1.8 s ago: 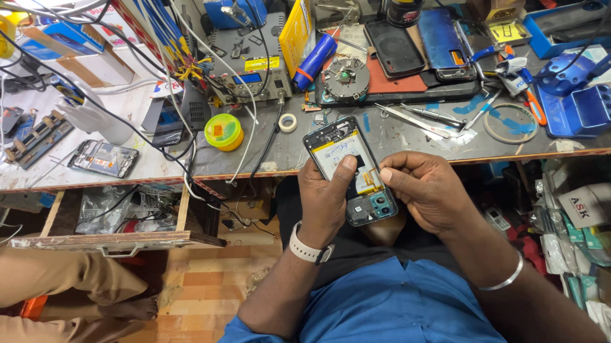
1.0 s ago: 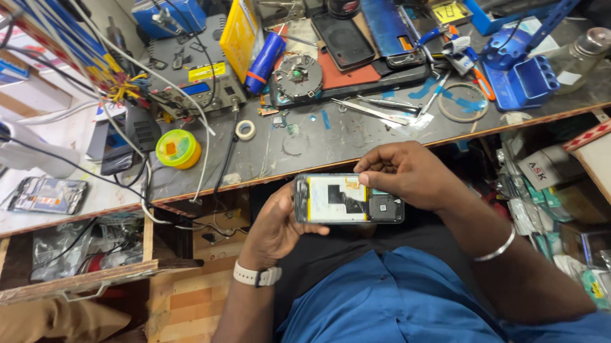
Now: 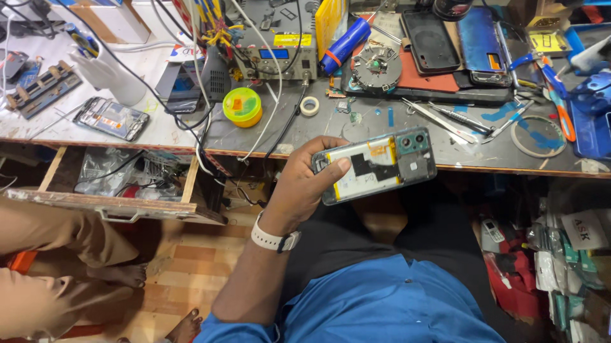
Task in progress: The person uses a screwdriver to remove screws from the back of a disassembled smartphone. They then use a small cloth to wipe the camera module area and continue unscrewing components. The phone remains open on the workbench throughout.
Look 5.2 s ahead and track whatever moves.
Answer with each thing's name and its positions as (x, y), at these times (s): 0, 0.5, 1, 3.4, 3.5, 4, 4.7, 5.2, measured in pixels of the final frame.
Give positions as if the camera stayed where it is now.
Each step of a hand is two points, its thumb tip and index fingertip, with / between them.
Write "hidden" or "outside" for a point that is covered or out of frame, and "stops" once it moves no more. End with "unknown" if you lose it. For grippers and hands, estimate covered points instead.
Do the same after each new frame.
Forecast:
opened smartphone with exposed battery: (374, 167) (375, 119) (385, 105) (399, 95) (399, 99) (374, 118) (371, 125) (369, 130)
crumpled white and blue glue tube: (517, 99) (484, 111) (425, 116) (417, 114) (448, 111) (432, 107) (404, 110) (384, 111)
left hand: (347, 163)/(349, 151) (352, 129)/(350, 114) (370, 110)/(369, 100) (374, 109)/(374, 90) (369, 102)/(363, 90) (359, 104)/(355, 101) (354, 111)/(354, 106) (356, 112)/(357, 109)
right hand: (549, 93)/(557, 73) (493, 116)/(485, 114) (439, 102)/(430, 92) (446, 107)/(457, 93) (451, 115)/(463, 101) (424, 121)/(433, 107) (400, 124)/(409, 106) (383, 122)/(396, 113)

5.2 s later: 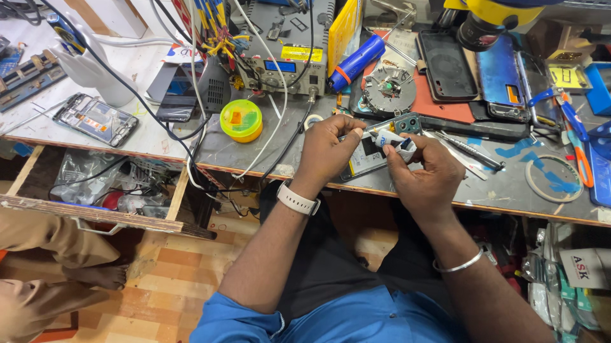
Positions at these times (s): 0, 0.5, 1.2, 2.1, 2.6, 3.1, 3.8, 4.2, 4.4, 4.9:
crumpled white and blue glue tube: (393, 142) (392, 142) (392, 144) (391, 144) (396, 144) (384, 146) (424, 130) (410, 135) (409, 135) (415, 135)
right hand: (388, 146)/(402, 138) (386, 147)/(400, 142) (388, 144)/(400, 144) (385, 145)/(397, 144) (389, 144)/(403, 144) (375, 149)/(389, 146) (423, 140)/(427, 125) (412, 140)/(416, 129) (411, 139)/(416, 129) (416, 138)/(420, 128)

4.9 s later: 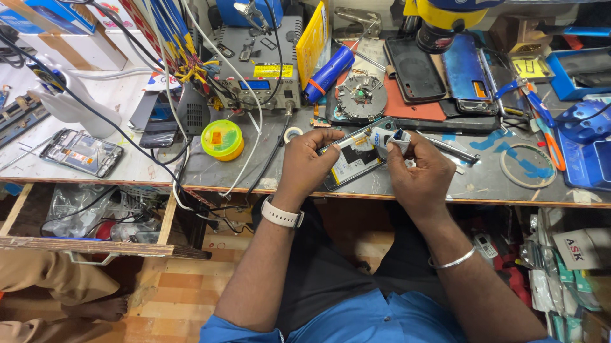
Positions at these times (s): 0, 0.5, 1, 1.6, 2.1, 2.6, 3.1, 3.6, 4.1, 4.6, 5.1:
opened smartphone with exposed battery: (357, 154) (358, 154) (356, 158) (354, 156) (358, 155) (362, 150) (370, 152) (369, 154) (368, 156) (368, 156) (361, 154)
crumpled white and blue glue tube: (390, 140) (392, 138) (372, 146) (369, 150) (363, 154) (466, 127) (463, 135) stops
left hand: (336, 149)/(340, 135) (336, 149)/(344, 134) (338, 148)/(344, 133) (335, 153)/(346, 134) (335, 155)/(345, 134) (339, 148)/(343, 127) (342, 157)/(352, 136) (356, 157)/(355, 148) (358, 155)/(355, 153) (362, 154)/(356, 154) (349, 155)/(347, 147)
right hand: (391, 144)/(394, 133) (393, 143)/(397, 133) (377, 151)/(382, 142) (372, 155)/(380, 143) (366, 160)/(372, 150) (461, 132)/(488, 111) (453, 136)/(473, 108) (383, 154)/(385, 143) (376, 153)/(385, 146) (375, 152)/(382, 146) (369, 146)/(383, 144)

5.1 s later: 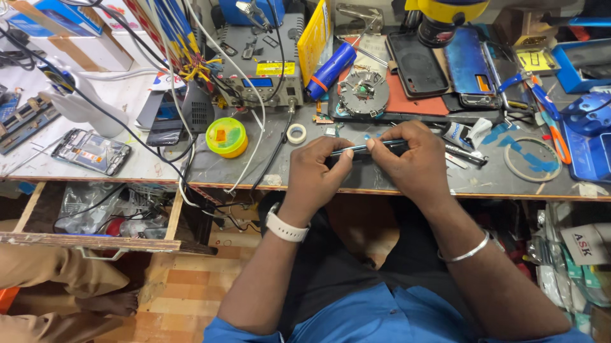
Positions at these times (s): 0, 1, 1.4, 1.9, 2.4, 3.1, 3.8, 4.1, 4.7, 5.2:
opened smartphone with exposed battery: (363, 151) (389, 184) (389, 190) (380, 195) (380, 199) (385, 206) (307, 176) (269, 165) (323, 172) (342, 145)
metal precision screwdriver: (462, 154) (462, 154) (462, 154) (462, 154) (462, 154) (462, 154) (462, 154) (467, 152) (482, 142) (433, 119)
left hand: (350, 152)/(348, 144) (356, 183)/(363, 182) (357, 189)/(365, 190) (353, 193)/(360, 194) (353, 197)/(360, 199) (360, 205)/(355, 159) (285, 175)/(273, 139) (245, 174)/(227, 139) (295, 169)/(283, 136) (320, 143)/(309, 111)
right hand: (371, 143)/(385, 141) (397, 203)/(384, 183) (398, 210)/(385, 192) (402, 191)/(382, 191) (393, 198)/(377, 193) (396, 200)/(379, 187) (486, 144)/(505, 133) (476, 164)/(483, 157) (503, 145)/(506, 142) (446, 119)/(459, 110)

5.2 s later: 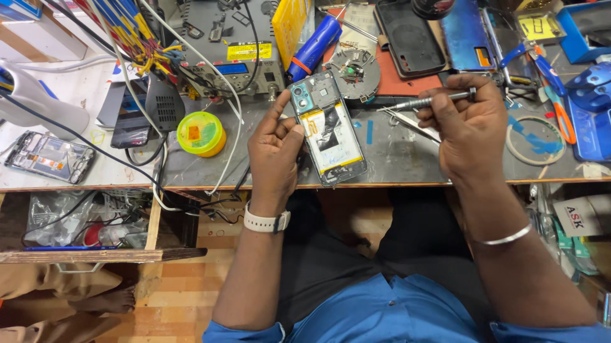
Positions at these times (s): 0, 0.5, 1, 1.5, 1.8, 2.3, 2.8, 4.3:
opened smartphone with exposed battery: (327, 129) (330, 140) (333, 145) (332, 145) (332, 146) (332, 146) (332, 140) (345, 177)
metal precision screwdriver: (430, 101) (413, 91) (391, 101) (393, 102) (396, 103) (421, 91) (355, 92) (376, 122)
left hand: (303, 128)/(289, 92) (303, 140)/(293, 107) (303, 144)/(293, 111) (304, 145)/(293, 111) (304, 145)/(294, 112) (304, 145)/(293, 111) (304, 138)/(294, 105) (328, 161)/(345, 131)
right hand: (440, 94)/(453, 83) (418, 96)/(437, 91) (400, 107)/(416, 100) (400, 108)/(417, 101) (401, 107)/(419, 97) (423, 92)/(444, 60) (355, 105)/(351, 79) (377, 140)/(379, 101)

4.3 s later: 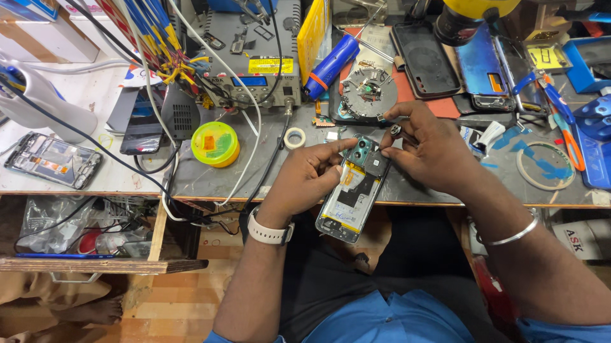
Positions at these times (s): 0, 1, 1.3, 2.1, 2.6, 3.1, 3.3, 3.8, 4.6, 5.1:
metal precision screwdriver: (391, 136) (396, 132) (453, 133) (418, 153) (401, 135) (409, 123) (440, 97) (371, 112) (379, 116) (372, 113)
left hand: (338, 173)/(356, 144) (340, 173)/(358, 149) (335, 174)/(356, 150) (333, 174)/(350, 151) (334, 171)/(351, 150) (336, 171)/(354, 148) (337, 173)/(356, 149) (343, 173)/(364, 148) stops
right hand: (386, 154)/(391, 116) (385, 147)/(394, 145) (443, 129)/(447, 128) (409, 150)/(424, 138) (392, 148)/(399, 125) (406, 127)/(424, 86) (424, 108)/(427, 87) (363, 120)/(372, 111) (370, 122)/(382, 112) (371, 124)/(377, 112)

